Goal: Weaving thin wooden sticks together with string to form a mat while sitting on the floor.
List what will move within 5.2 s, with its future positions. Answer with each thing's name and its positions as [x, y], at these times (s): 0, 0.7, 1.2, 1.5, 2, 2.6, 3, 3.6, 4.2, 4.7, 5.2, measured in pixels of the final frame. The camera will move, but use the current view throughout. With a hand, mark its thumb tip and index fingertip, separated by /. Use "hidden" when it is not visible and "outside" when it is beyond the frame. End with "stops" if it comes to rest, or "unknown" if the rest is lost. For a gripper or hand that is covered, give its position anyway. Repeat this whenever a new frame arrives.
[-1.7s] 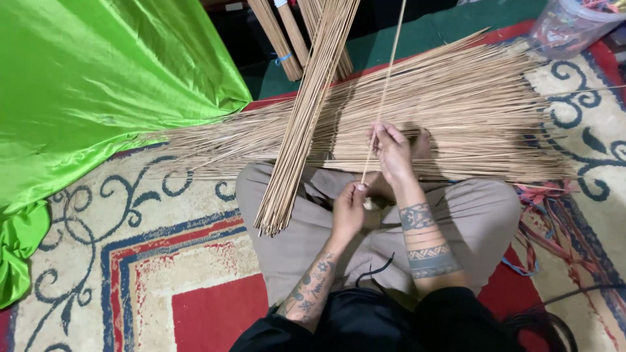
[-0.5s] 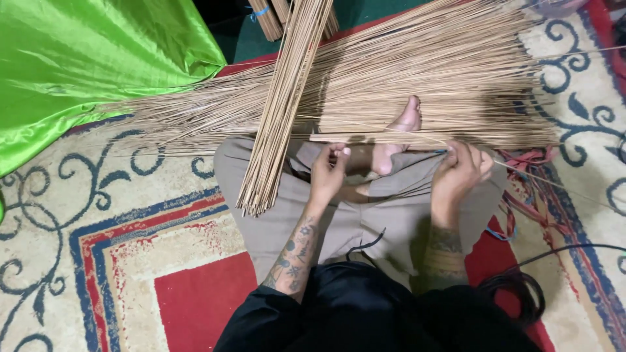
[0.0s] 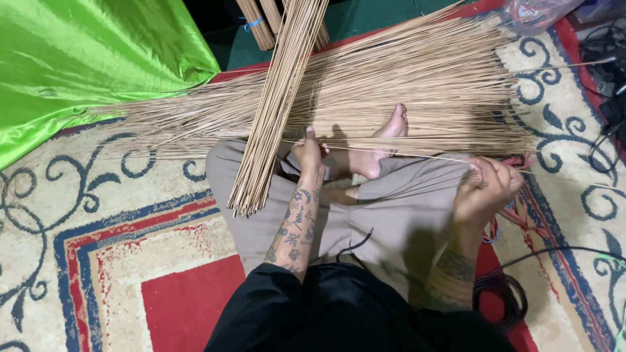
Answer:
thin wooden stick: [468, 162] [469, 207] [459, 182] [475, 175] [455, 165] [410, 123] [354, 137] [401, 142] [403, 149] [380, 144] [357, 147]
left hand: [310, 132]/[309, 138] [391, 146]/[399, 152] [349, 137]/[352, 136] [368, 140]/[373, 137] [294, 117]/[296, 101] [281, 125]/[286, 121] [323, 129]/[331, 131] [323, 131]/[334, 132] [347, 141]/[353, 143] [343, 142]/[347, 136] [353, 145]/[359, 144]
right hand: [479, 177]/[468, 161] [419, 163]/[417, 163] [494, 184]/[474, 187] [596, 247]/[560, 223] [446, 154]/[433, 153] [399, 119]/[389, 120] [402, 134]/[392, 131] [401, 139]/[391, 133] [380, 145]/[375, 140] [392, 143]/[385, 138] [390, 145]/[382, 141]

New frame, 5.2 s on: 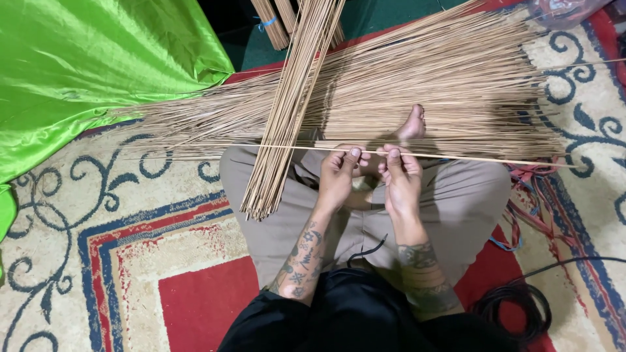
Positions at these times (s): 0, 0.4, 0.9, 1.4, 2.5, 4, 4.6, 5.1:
thin wooden stick: [362, 152] [324, 147] [314, 144] [497, 58] [330, 70] hidden hidden hidden
thin wooden stick: hidden hidden hidden hidden hidden [487, 171] [435, 166] [452, 182]
left hand: [357, 151]/[364, 149] [341, 146]/[350, 146] [320, 140]/[328, 141] [329, 146]/[327, 134] [306, 155]/[306, 158] [358, 112]/[371, 116] [380, 142]/[386, 140] [402, 156]/[405, 158]
right hand: [395, 149]/[387, 146] [405, 145]/[395, 144] [421, 156]/[431, 141] [512, 178]/[511, 165] [365, 141]/[361, 134] [601, 228]/[601, 218] [409, 151]/[401, 146] [421, 170]/[418, 163]

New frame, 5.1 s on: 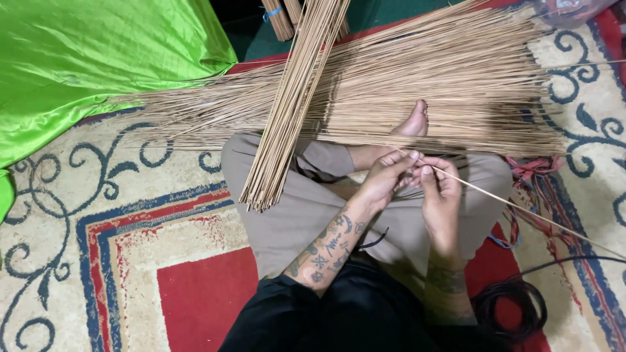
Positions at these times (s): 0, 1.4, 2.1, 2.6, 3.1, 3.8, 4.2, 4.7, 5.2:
thin wooden stick: [460, 180] [391, 144] [352, 143] [392, 147] [340, 143] [271, 131] [247, 111] [490, 59] [412, 68]
left hand: [410, 152]/[412, 154] [323, 143]/[321, 118] [347, 139]/[354, 140] [278, 127]/[294, 130] [357, 141]/[372, 146] [324, 134]/[339, 137] [329, 126]/[343, 132] [350, 151]/[350, 144] [353, 166]/[357, 168]
right hand: [429, 167]/[426, 159] [409, 142]/[399, 138] [401, 148]/[393, 144] [458, 144]/[448, 141] [399, 148]/[390, 145] [405, 150]/[407, 139] [411, 156]/[423, 139] [459, 163]/[456, 146] [371, 147]/[370, 136]

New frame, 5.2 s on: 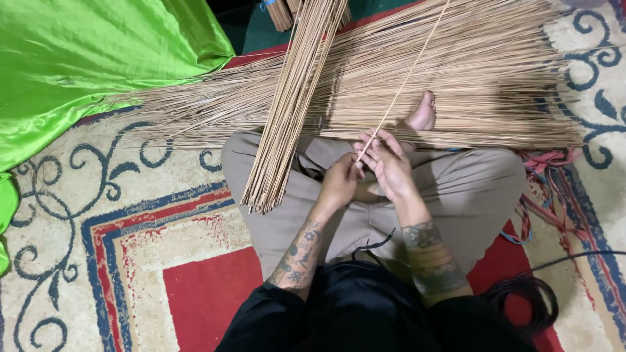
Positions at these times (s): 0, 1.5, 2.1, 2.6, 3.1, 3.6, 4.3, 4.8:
thin wooden stick: hidden [470, 153] [472, 154] [472, 190] [452, 183] [448, 156] [378, 144] [392, 143]
left hand: [357, 161]/[361, 163] [339, 126]/[347, 127] [370, 133]/[375, 139] [383, 136]/[387, 139] [364, 129]/[372, 131] [335, 132]/[333, 113] [343, 146]/[347, 131] [289, 130]/[301, 132]
right hand: [375, 141]/[374, 129] [518, 151]/[514, 146] [445, 144]/[436, 146] [426, 147]/[420, 147] [417, 154]/[413, 153] [418, 143]/[412, 146] [409, 138]/[394, 140] [441, 141]/[432, 138]

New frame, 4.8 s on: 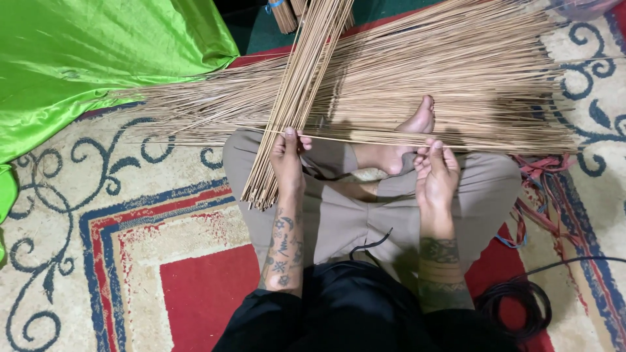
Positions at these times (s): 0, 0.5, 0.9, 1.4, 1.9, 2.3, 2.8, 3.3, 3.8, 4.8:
thin wooden stick: [391, 144] [368, 146] [373, 143] [328, 140] [313, 141] [283, 138] [365, 92] [458, 40] [377, 71] hidden
left hand: [291, 130]/[303, 133] [342, 141]/[353, 141] [284, 134]/[289, 124] [348, 142]/[353, 136] [335, 142]/[338, 136] [304, 135]/[305, 130] [304, 136]/[301, 125] [349, 155]/[349, 147] [333, 160]/[337, 156] [325, 142]/[316, 134]
right hand: [439, 142]/[430, 140] [409, 145]/[399, 145] [444, 144]/[439, 141] [397, 149]/[393, 146] [406, 149]/[400, 145] [447, 150]/[485, 152] [462, 154]/[455, 152] [450, 154]/[450, 143] [395, 102]/[389, 101] [389, 134]/[387, 131]

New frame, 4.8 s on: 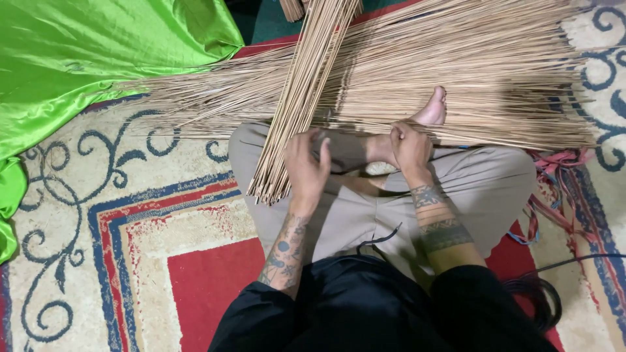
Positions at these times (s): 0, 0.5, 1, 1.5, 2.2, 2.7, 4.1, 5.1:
thin wooden stick: hidden [385, 123] [411, 125] [453, 149] [436, 147] [427, 147] [270, 135] [436, 63]
left hand: [328, 140]/[319, 131] [343, 122]/[344, 130] [354, 125]/[353, 126] [370, 126]/[372, 131] [335, 124]/[352, 120] [343, 135]/[344, 117] [353, 142]/[367, 145] [356, 158]/[354, 155]
right hand: [395, 130]/[393, 126] [425, 129]/[427, 121] [419, 133]/[429, 127] [491, 157]/[483, 150] [467, 148]/[457, 141] [440, 143]/[426, 139] [410, 144]/[400, 142] [375, 154]/[373, 151]

